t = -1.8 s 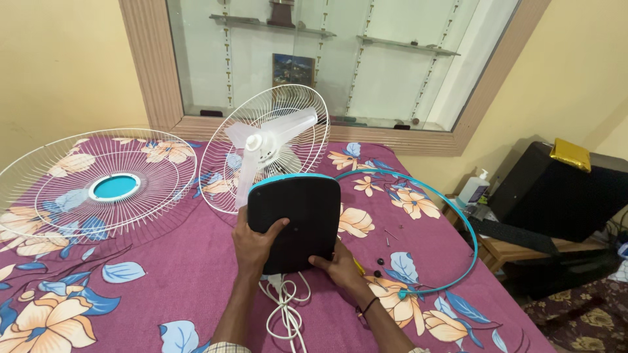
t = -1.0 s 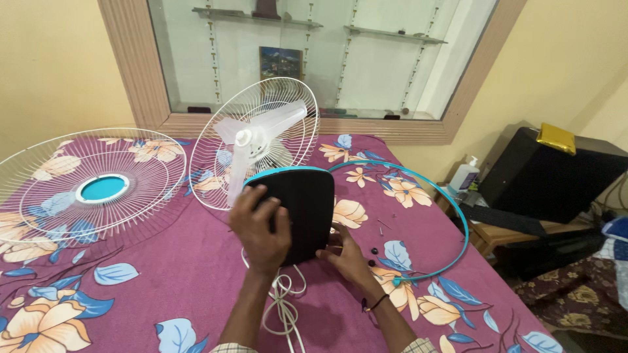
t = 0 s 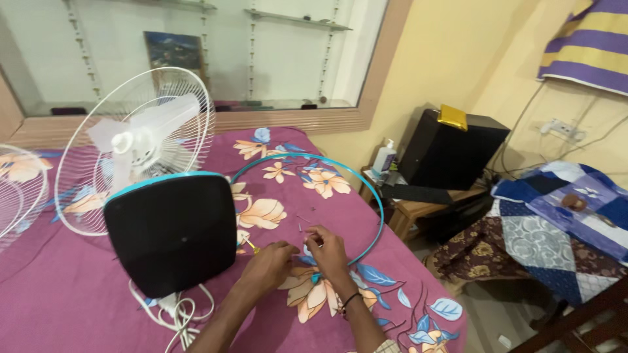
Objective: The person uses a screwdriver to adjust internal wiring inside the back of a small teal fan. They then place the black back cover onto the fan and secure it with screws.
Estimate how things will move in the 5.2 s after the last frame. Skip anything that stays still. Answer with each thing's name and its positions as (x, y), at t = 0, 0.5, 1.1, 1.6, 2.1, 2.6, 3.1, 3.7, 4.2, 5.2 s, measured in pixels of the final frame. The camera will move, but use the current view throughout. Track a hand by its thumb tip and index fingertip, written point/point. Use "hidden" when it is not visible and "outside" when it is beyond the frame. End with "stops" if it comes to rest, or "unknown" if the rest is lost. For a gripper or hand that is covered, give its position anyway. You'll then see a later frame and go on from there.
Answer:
small metal screw: hidden hidden (293, 254) (305, 243) (288, 241) (286, 243) hidden hidden hidden hidden
left hand: (293, 264)/(296, 252) (291, 261)/(291, 256) (284, 249)/(282, 242) (283, 250)/(280, 235) (282, 248)/(282, 237) (280, 248)/(280, 236) (285, 246)/(284, 237) (283, 247)/(282, 235) (283, 251)/(285, 239) (282, 240)/(286, 238)
right hand: (307, 239)/(306, 231) (313, 242)/(312, 233) (296, 260)/(295, 258) (306, 238)/(302, 232) (291, 245)/(288, 241) (287, 247)/(286, 244) (287, 247)/(288, 245) (288, 246)/(282, 238) (290, 247)/(285, 243) (292, 244)/(289, 240)

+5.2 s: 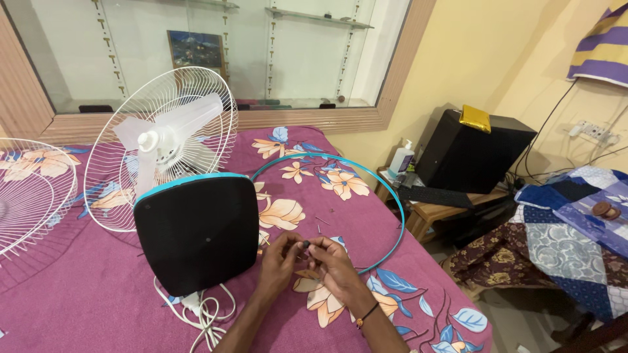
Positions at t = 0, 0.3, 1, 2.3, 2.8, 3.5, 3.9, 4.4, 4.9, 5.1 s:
small black rubber foot: (305, 244) (304, 244) (311, 241) (201, 229) (147, 213) (139, 214) (140, 212) (139, 213) (137, 206) (138, 206)
left hand: (301, 244)/(305, 242) (301, 244)/(304, 244) (294, 238)/(295, 230) (145, 216)/(129, 188) (139, 215)/(131, 189) (135, 216)/(134, 190) (136, 215)/(137, 189) (136, 216)/(135, 190) (138, 215)/(138, 190) (134, 215)/(132, 190)
right hand: (311, 248)/(308, 245) (311, 247)/(310, 246) (313, 245)/(311, 243) (203, 234)/(203, 231) (154, 219)/(155, 208) (146, 217)/(146, 206) (144, 218)/(146, 207) (144, 217)/(148, 206) (140, 209)/(157, 197) (141, 208)/(171, 197)

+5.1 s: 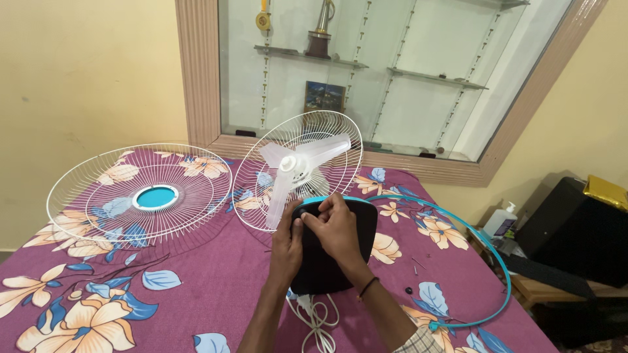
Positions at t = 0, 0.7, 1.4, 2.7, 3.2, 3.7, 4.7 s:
yellow-handled screwdriver: (378, 286) (378, 286) (378, 286) (378, 286) (394, 296) (401, 282) (402, 264)
left hand: (299, 218)/(300, 199) (301, 220)/(298, 199) (304, 217)/(301, 202) (387, 307)/(398, 283) (397, 298)/(393, 290) (387, 285)/(402, 273) (369, 244)/(370, 231)
right hand: (304, 214)/(324, 210) (309, 231)/(319, 241) (321, 251)/(328, 261) (414, 281)/(411, 283) (411, 281)/(412, 281) (419, 273)/(412, 272) (410, 277)/(403, 276)

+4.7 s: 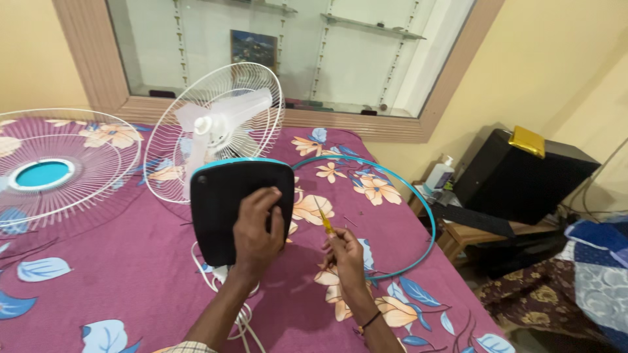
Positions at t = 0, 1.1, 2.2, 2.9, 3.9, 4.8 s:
yellow-handled screwdriver: (327, 224) (249, 195) (249, 211) (242, 208) stops
left hand: (277, 208)/(275, 193) (215, 192)/(195, 155) (220, 189)/(215, 166) stops
right hand: (331, 236)/(325, 235) (254, 205)/(252, 190) (245, 218)/(249, 207) (240, 220)/(243, 204) stops

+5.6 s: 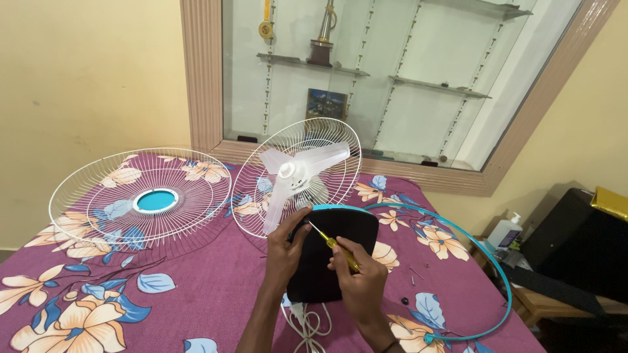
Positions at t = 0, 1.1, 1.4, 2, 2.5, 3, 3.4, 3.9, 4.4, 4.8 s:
right hand: (336, 249)/(338, 237) (325, 249)/(331, 244) (319, 250)/(329, 235) (322, 237)/(330, 247) (323, 248)/(328, 237) (319, 248)/(329, 250) (334, 242)/(331, 243) (335, 256)/(336, 239) (333, 248)/(335, 237) (327, 244)/(330, 248)

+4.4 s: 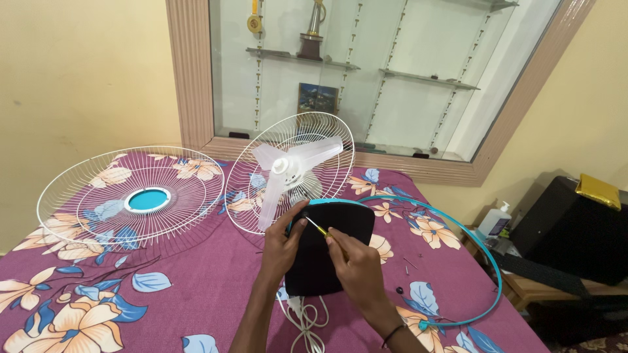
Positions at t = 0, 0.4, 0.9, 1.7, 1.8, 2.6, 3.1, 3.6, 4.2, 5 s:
yellow-handled screwdriver: (324, 232) (323, 235) (318, 239) (333, 245) (332, 246) (316, 240) (317, 240) (310, 240) (328, 252) (317, 243)
left hand: (308, 222)/(308, 202) (309, 224)/(308, 203) (300, 225)/(300, 204) (307, 224)/(300, 213) stops
right hand: (329, 240)/(330, 229) (322, 237)/(325, 241) (323, 239)/(321, 238) (331, 253)/(335, 239) (330, 252)/(332, 239) (319, 250)/(320, 234) (318, 249)/(319, 233) (307, 242)/(315, 247) (323, 256)/(323, 243) (323, 259)/(320, 238)

